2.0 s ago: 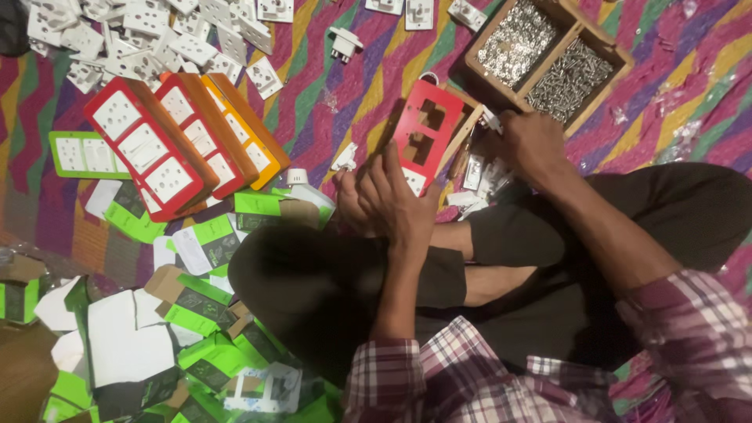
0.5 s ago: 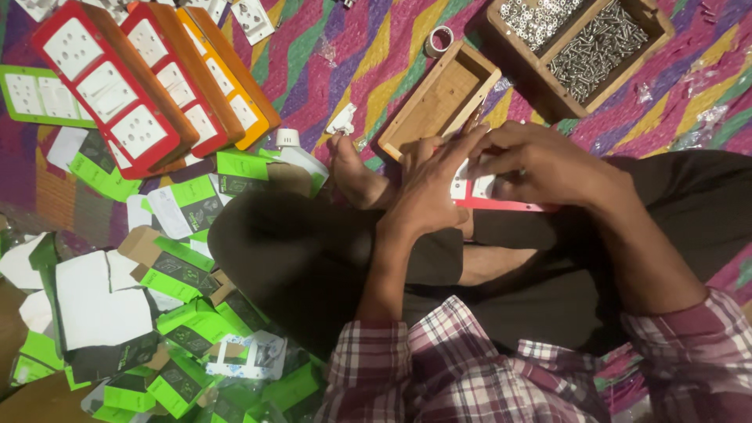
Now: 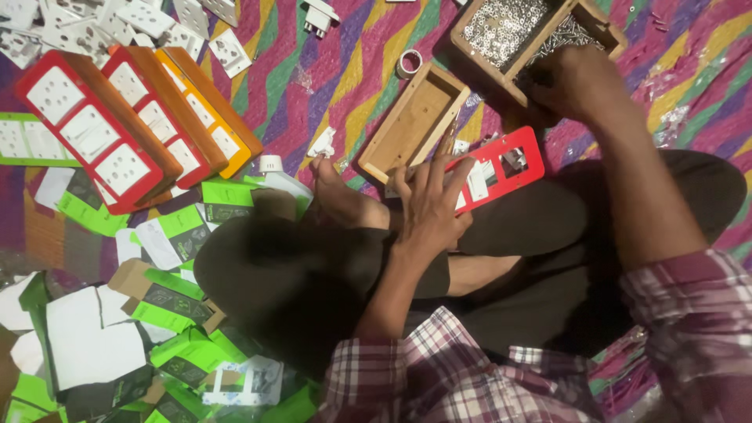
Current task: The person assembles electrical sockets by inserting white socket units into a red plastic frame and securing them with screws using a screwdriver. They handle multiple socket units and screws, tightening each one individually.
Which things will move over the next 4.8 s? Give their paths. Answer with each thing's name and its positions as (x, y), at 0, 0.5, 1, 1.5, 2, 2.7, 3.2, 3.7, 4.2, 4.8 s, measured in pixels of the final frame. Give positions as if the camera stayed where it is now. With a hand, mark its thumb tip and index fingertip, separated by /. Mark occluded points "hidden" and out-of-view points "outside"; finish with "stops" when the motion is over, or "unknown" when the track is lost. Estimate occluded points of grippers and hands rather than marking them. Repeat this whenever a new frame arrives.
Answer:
red plastic faceplate frame: (493, 170) (521, 192) (518, 201) (518, 198) (516, 203) (518, 199) (513, 195) (509, 192) (513, 198) (525, 197)
white switch module: (479, 179) (498, 202) (501, 204) (502, 207) (504, 204) (506, 207) (500, 204) (500, 205) (503, 204) (507, 202)
small metal screw: hidden hidden (515, 174) (494, 189) (500, 189) (507, 188) (507, 190) hidden hidden hidden
left hand: (467, 212)/(469, 160) (494, 239)/(485, 174) (502, 228)/(487, 182) (502, 225)/(485, 186) (505, 239)/(486, 188) (508, 229)/(501, 182) (505, 222)/(484, 188) (507, 225)/(484, 193) (508, 224)/(487, 191) (513, 245)/(497, 180)
right hand: (540, 86)/(538, 71) (554, 83)/(556, 77) (524, 168)/(524, 160) (512, 203)/(503, 188) (524, 207)/(504, 194) (518, 195)/(518, 180) (518, 198)/(520, 187) (509, 198)/(508, 187) (511, 197)/(509, 182) (513, 148)/(513, 146)

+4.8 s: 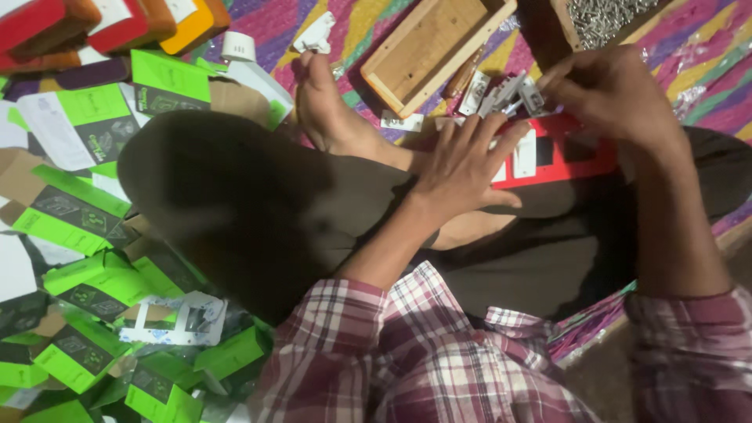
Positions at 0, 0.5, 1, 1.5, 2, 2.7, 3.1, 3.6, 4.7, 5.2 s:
red plastic faceplate frame: (546, 150) (543, 54) (465, 49) (465, 42) (477, 44) (472, 46) (469, 44) (469, 43) (460, 38) (464, 39)
white switch module: (524, 154) (504, 91) (468, 75) (463, 64) (471, 68) (467, 68) (464, 65) (464, 65) (453, 61) (458, 64)
left hand: (516, 203)/(522, 126) (506, 132)/(488, 85) (450, 85)/(459, 73) (434, 74)/(469, 68) (440, 73)/(474, 73) (433, 71)/(468, 73) (429, 65)/(472, 72) (431, 66)/(467, 70) (408, 63)/(472, 69) (408, 63)/(475, 70)
right hand: (549, 90)/(546, 89) (586, 11)/outside outside outside (504, 71)/(499, 67) (496, 69)/(491, 66) (487, 70)/(491, 63) (486, 78)/(488, 63) (559, 87)/(506, 66) (532, 80)/(487, 79)

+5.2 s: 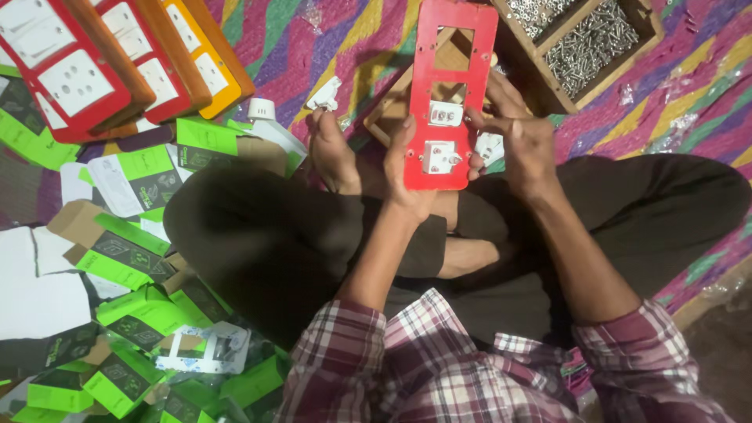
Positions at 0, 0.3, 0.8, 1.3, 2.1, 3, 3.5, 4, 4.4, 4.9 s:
red plastic faceplate frame: (449, 94) (444, 93) (440, 91) (482, 86) (487, 108) (489, 104) (486, 104) (478, 93) (484, 94) (493, 107)
white switch module: (445, 114) (440, 112) (438, 110) (468, 118) (467, 123) (469, 124) (470, 129) (462, 120) (465, 116) (485, 131)
left hand: (402, 117)/(462, 117) (398, 113)/(462, 115) (395, 122)/(442, 113) (484, 145)/(465, 93) (477, 155)/(479, 124) (476, 155)/(479, 126) (476, 153)/(479, 138) (476, 146)/(462, 116) (481, 147)/(457, 109) (470, 144)/(467, 126)
right hand: (510, 125)/(475, 124) (547, 112)/(488, 122) (497, 138)/(457, 97) (567, 71)/(565, 61) (597, 64)/(597, 55) (496, 143)/(489, 139) (487, 146)/(510, 137) (531, 21)/(533, 6) (528, 14)/(528, 0) (517, 137)/(522, 129)

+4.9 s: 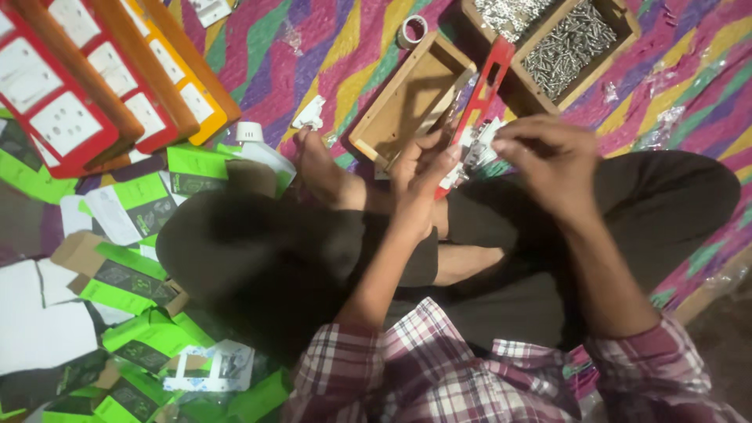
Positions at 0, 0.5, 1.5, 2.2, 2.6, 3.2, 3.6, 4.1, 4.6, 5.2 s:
red plastic faceplate frame: (475, 115) (472, 116) (487, 131) (481, 144) (477, 145) (471, 145) stops
white switch module: (469, 139) (469, 141) (478, 151) (482, 157) (477, 158) stops
left hand: (455, 153)/(451, 135) (451, 157)/(449, 135) (458, 154)/(458, 142) (461, 155)/(471, 151) (458, 155)/(463, 151) (452, 156)/(459, 161) (453, 157)/(458, 161) (453, 155)/(462, 163) (454, 156)/(466, 154) (453, 156)/(463, 156)
right hand: (500, 144)/(503, 136) (474, 140)/(474, 138) (493, 115)/(500, 120) (480, 122)/(490, 125) (476, 121)/(487, 125) (471, 121)/(483, 133) stops

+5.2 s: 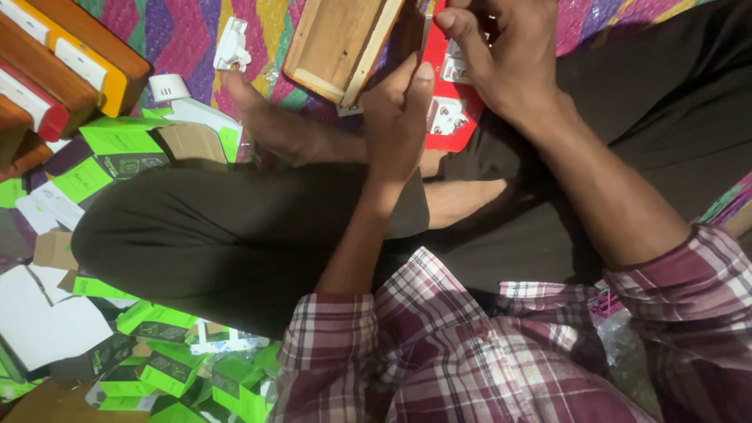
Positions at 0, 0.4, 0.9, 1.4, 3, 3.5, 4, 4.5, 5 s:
red plastic faceplate frame: (445, 53) (446, 52) (442, 56) (444, 57) (446, 62) (446, 64) (454, 58) (426, 10) (421, 4)
left hand: (425, 68)/(442, 65) (429, 64)/(436, 63) (424, 64)/(432, 54) (425, 66)/(430, 53) (422, 61)/(432, 76) (420, 64)/(429, 81) (439, 77)/(447, 69) (415, 59)/(411, 38) (413, 60)/(409, 42)

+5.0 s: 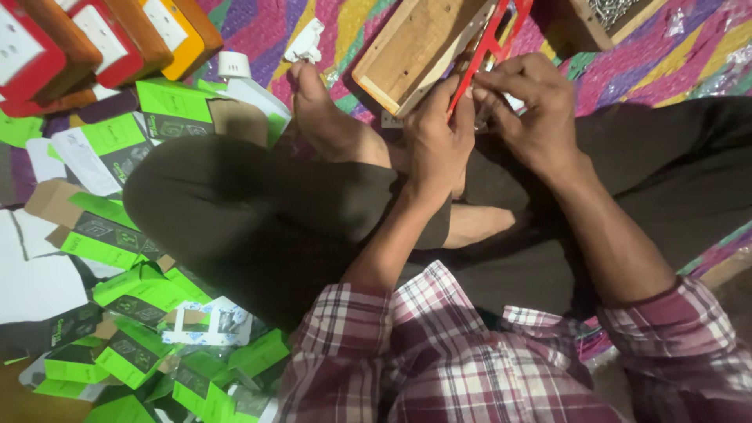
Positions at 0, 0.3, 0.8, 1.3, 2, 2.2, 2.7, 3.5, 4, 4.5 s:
red plastic faceplate frame: (485, 47) (489, 45) (504, 45) (516, 47) (503, 47) (504, 48) (500, 49) (507, 53) stops
left hand: (467, 91)/(466, 75) (468, 93)/(469, 76) (472, 101)/(471, 77) (474, 106)/(475, 79) (473, 102)/(474, 80) (473, 101)/(473, 79) (472, 100)/(470, 77) (476, 106)/(477, 79) (479, 108)/(482, 82) (478, 109)/(481, 84)
right hand: (480, 95)/(484, 79) (482, 88)/(488, 78) (495, 80)/(498, 78) (496, 83)/(501, 87) (489, 91)/(495, 87) (488, 91)/(497, 88) (494, 95)/(498, 89) (511, 82)/(507, 86) (506, 81)/(518, 99) (508, 85)/(513, 90)

